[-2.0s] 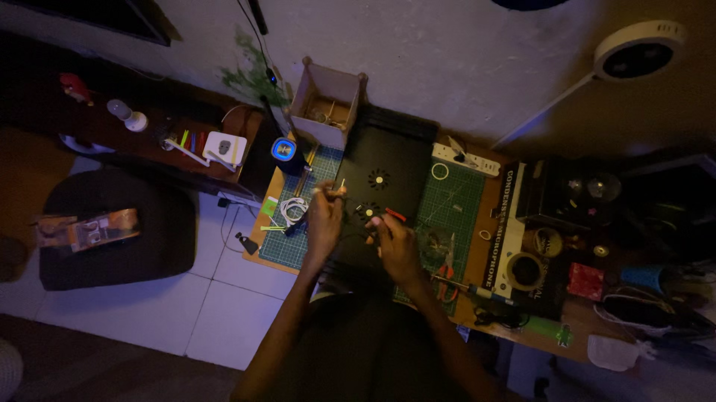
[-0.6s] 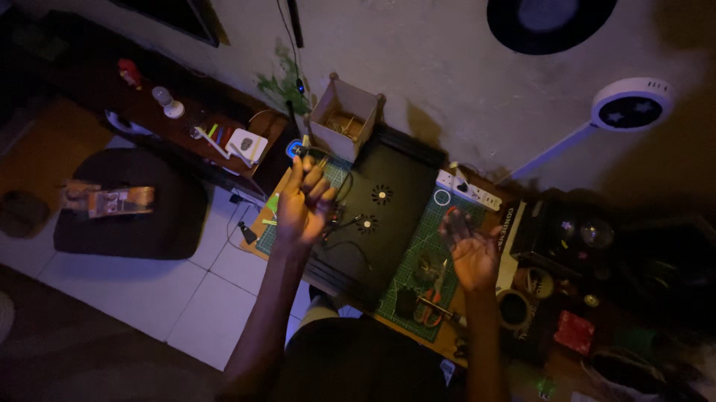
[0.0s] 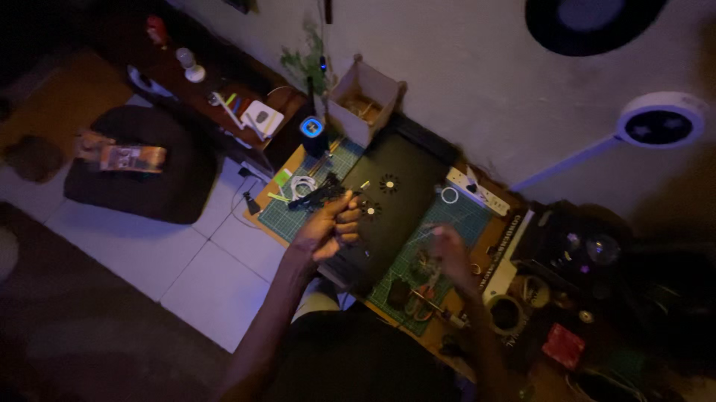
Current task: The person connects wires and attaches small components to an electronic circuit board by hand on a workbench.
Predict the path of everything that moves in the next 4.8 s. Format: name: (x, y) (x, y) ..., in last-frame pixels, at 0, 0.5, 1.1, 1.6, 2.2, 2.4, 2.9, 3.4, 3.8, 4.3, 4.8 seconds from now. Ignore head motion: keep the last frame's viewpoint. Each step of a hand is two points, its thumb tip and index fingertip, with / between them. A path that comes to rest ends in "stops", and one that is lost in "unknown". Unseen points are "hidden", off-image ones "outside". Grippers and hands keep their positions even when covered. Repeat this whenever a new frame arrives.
black cable with red tie strap: (375, 221) (392, 235) (401, 240) (405, 243) (377, 246) (381, 245) (364, 250) (359, 232) (368, 231) (376, 243) (321, 220)
left hand: (346, 192)/(349, 208) (376, 199)/(380, 215) (372, 229)/(372, 243) (352, 239)/(353, 254) (365, 230)/(367, 248) (372, 238)/(376, 254) (358, 238)/(359, 255) (345, 221)/(340, 236) (308, 224)/(297, 238) (304, 232)/(294, 245) (296, 194)/(294, 206)
right hand: (443, 232)/(431, 231) (406, 246)/(395, 241) (508, 220)/(487, 218) (600, 194)/(592, 193) (384, 244)/(392, 251) (392, 246)/(390, 243) (376, 248)/(367, 247) (409, 208)/(407, 212) (523, 200)/(523, 205) (572, 230)/(575, 229) (394, 219)/(389, 218)

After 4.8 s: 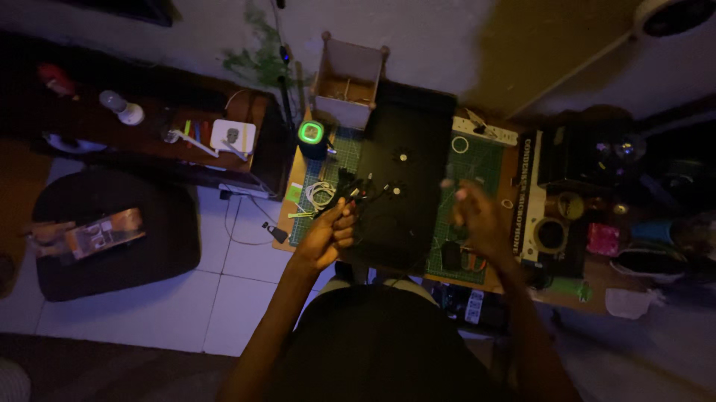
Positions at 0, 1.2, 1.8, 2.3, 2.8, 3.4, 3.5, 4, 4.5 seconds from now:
black cable with red tie strap: (380, 218) (374, 222) (377, 221) (388, 242) (435, 243) (437, 240) (427, 246) (386, 247) (396, 229)
left hand: (340, 200)/(344, 214) (334, 194)/(340, 205) (348, 198)/(353, 212) (376, 222)/(378, 240) (350, 242)/(348, 258) (356, 236)/(353, 252) (356, 233)/(354, 250) (372, 227)/(369, 245) (375, 218)/(391, 224)
right hand: (462, 191)/(448, 189) (411, 227)/(398, 235) (397, 225)/(387, 219) (401, 224)/(398, 227) (581, 168)/(560, 161) (606, 173)/(600, 168) (524, 197)/(520, 188) (398, 249)/(393, 243) (417, 203)/(400, 223)

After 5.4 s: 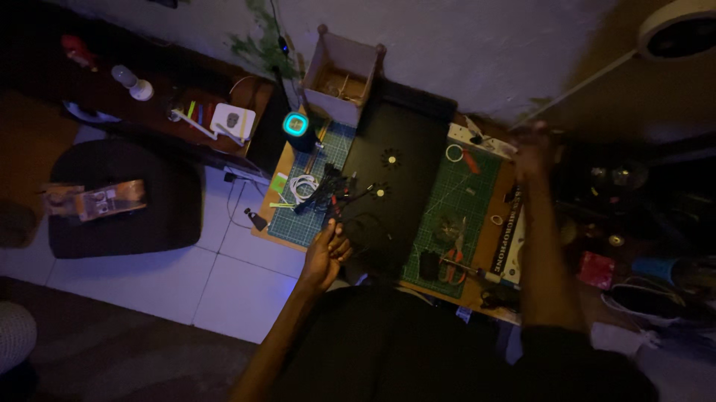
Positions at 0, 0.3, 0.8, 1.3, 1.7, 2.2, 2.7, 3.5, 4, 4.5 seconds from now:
black cable with red tie strap: (397, 207) (378, 216) (381, 224) (384, 221) (403, 237) (409, 228) (396, 222) (398, 233) (396, 235) (393, 237)
left hand: (331, 220)/(339, 231) (338, 210)/(346, 224) (362, 195)/(367, 211) (375, 204)/(379, 220) (385, 227)/(384, 246) (373, 237)/(368, 257) (376, 219)/(375, 239) (378, 221)/(377, 243) (378, 219)/(379, 239) (381, 226)/(385, 226)
right hand: (550, 113)/(526, 125) (439, 168)/(431, 171) (396, 224)/(389, 216) (389, 216)/(388, 211) (473, 133)/(457, 151) (551, 51)/(530, 78) (444, 168)/(435, 173) (418, 227)/(419, 215) (413, 231)/(412, 225) (415, 229)/(404, 230)

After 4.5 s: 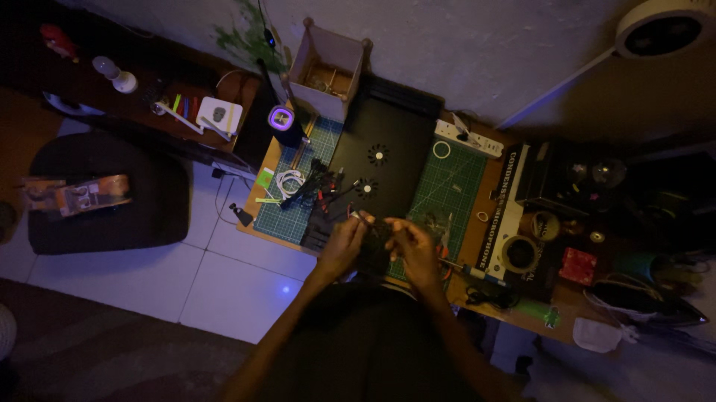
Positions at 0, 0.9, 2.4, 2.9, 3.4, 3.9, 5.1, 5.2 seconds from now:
black cable with red tie strap: (377, 231) (387, 217) (370, 216) (349, 186) (360, 187) (364, 191) (392, 220) (392, 220)
left hand: (365, 221)/(370, 221) (342, 202)/(356, 207) (335, 191)/(345, 210) (314, 168)/(327, 193) (332, 169)/(353, 181) (331, 177)/(345, 186) (340, 198)/(343, 210) (343, 197)/(344, 211)
right hand: (398, 224)/(388, 225) (427, 188)/(416, 188) (417, 208)/(414, 209) (481, 177)/(469, 182) (380, 192)/(375, 190) (387, 195)/(378, 184) (609, 166)/(574, 178) (599, 161)/(569, 167)

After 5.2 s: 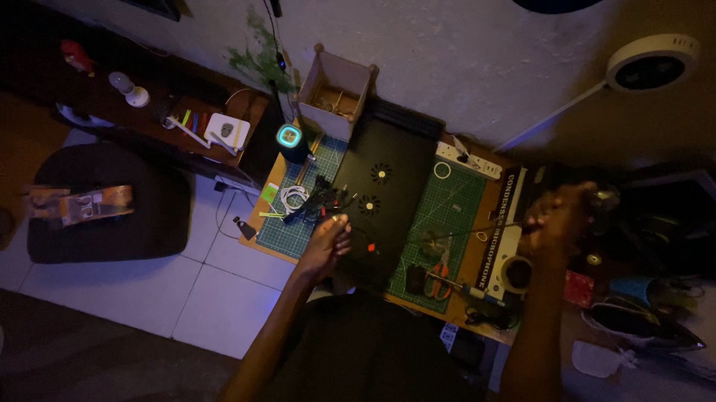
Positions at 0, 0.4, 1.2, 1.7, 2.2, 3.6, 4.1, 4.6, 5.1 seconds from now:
black cable with red tie strap: (392, 241) (374, 231) (372, 226) (350, 209) (353, 207) (368, 215) (374, 217) (367, 231) (369, 233)
left hand: (345, 217)/(345, 231) (360, 216)/(354, 229) (352, 207)/(365, 210) (318, 200)/(328, 203) (321, 194)/(340, 196) (347, 200)/(362, 200) (362, 213)/(373, 218) (332, 218)/(342, 222) (350, 217)/(360, 226)
right hand: (591, 189)/(563, 193) (401, 232)/(396, 226) (397, 220)/(388, 216) (557, 212)/(529, 210) (515, 203)/(500, 203) (412, 218)/(398, 220) (390, 217)/(387, 232) (509, 203)/(488, 207) (391, 233)/(381, 239)

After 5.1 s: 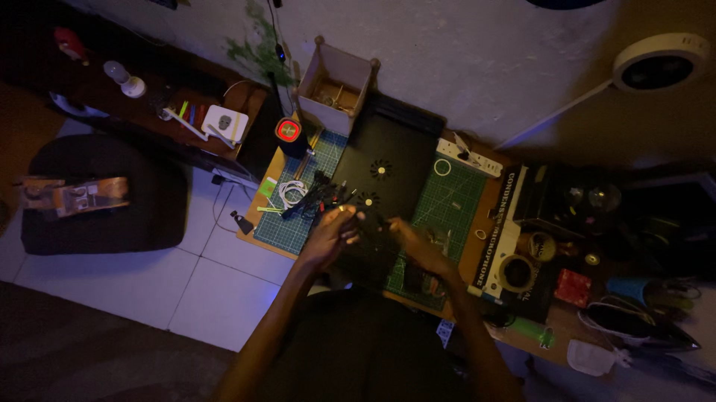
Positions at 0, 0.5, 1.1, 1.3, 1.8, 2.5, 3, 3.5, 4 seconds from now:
right hand: (392, 226)/(382, 232) (378, 229)/(376, 237) (402, 215)/(383, 211) (464, 207)/(429, 212) (440, 210)/(423, 217) (371, 238)/(379, 240) (424, 209)/(401, 208) (445, 204)/(425, 213) (393, 241)/(382, 232)

